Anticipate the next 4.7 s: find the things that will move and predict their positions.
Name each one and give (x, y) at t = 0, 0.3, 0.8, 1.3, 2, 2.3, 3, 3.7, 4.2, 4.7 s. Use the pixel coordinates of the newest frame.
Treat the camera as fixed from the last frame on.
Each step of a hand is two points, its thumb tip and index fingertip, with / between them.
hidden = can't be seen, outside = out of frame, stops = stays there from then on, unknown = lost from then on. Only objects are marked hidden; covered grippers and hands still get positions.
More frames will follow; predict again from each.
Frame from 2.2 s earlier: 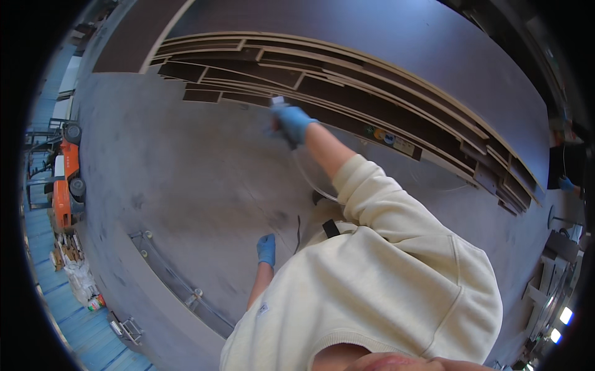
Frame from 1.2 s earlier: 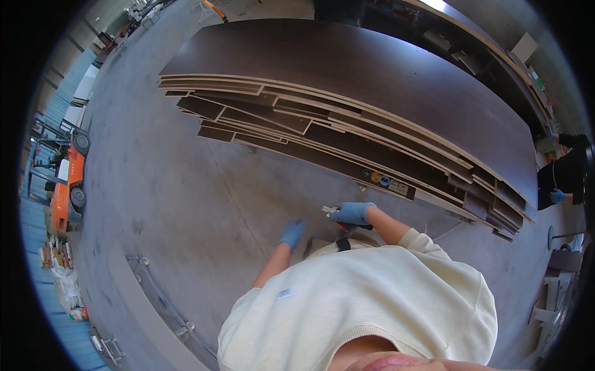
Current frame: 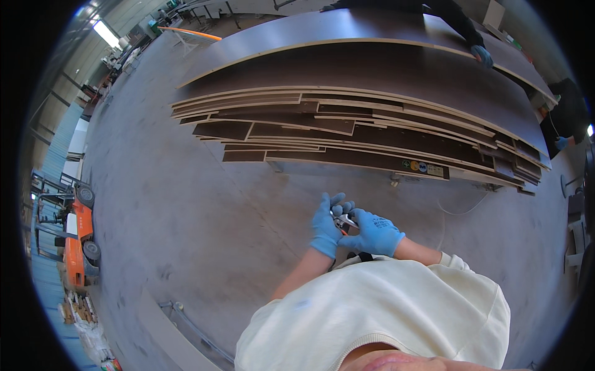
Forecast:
air blow gun with orange trigger and clear hose: (344, 223) (331, 187) (294, 107) (290, 50) (221, 73) (203, 81) (430, 63) (515, 202) (528, 280) hidden
left hand: (323, 193)/(340, 197) (307, 160)/(323, 160) (270, 101)/(286, 99) (217, 101)/(211, 99) (203, 99)/(194, 92) (200, 99)/(192, 93) (281, 82)/(281, 70) (329, 96)/(328, 83) (449, 172)/(462, 164) (506, 256)/(507, 252)
right hand: (341, 241)/(352, 219) (333, 211)/(336, 175) (302, 114)/(302, 99) (290, 54)/(298, 55) (203, 58)/(206, 56) (207, 74)/(213, 74) (409, 77)/(416, 80) (384, 68)/(387, 71) (528, 276)/(527, 284) unknown

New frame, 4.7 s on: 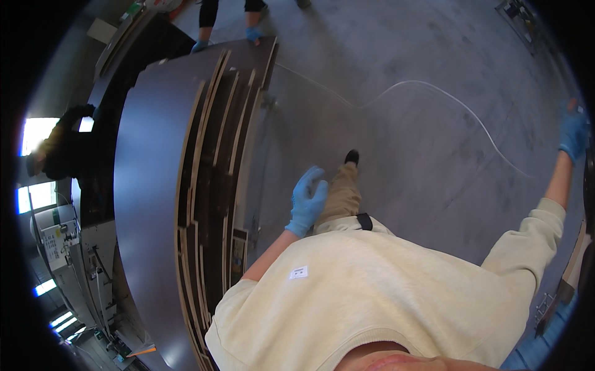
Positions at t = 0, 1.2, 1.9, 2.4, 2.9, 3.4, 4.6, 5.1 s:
air blow gun with orange trigger and clear hose: (573, 105) outside outside outside outside outside outside outside
left hand: (324, 183)/(321, 171) outside outside outside outside outside outside outside

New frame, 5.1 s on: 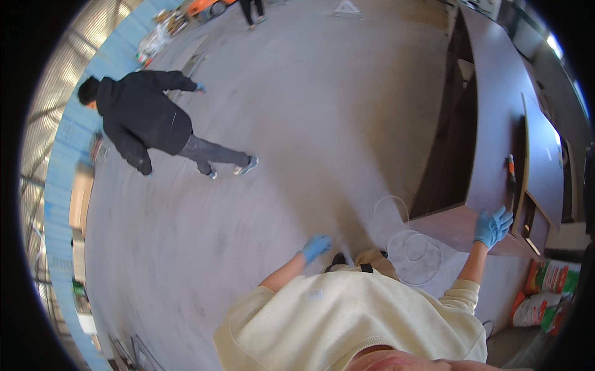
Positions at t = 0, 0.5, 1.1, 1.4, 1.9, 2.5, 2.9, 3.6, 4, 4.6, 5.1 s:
left hand: (330, 239)/(331, 240) (274, 252)/(278, 248) (191, 309)/(197, 307) (160, 318)/(165, 315) (153, 344)/(155, 341) (121, 329)/(123, 326) (117, 338)/(119, 336) (95, 308)/(96, 305) (95, 310)/(97, 309) (93, 307)/(95, 307) (96, 317)/(97, 315)
right hand: (487, 213)/(506, 207) (272, 267)/(271, 261) (182, 323)/(188, 320) (152, 324)/(154, 325) (138, 339)/(147, 343) (125, 328)/(123, 327) (119, 333)/(118, 335) (99, 305)/(100, 306) (101, 305)/(102, 305) (93, 302)/(94, 303) (92, 314)/(92, 315)

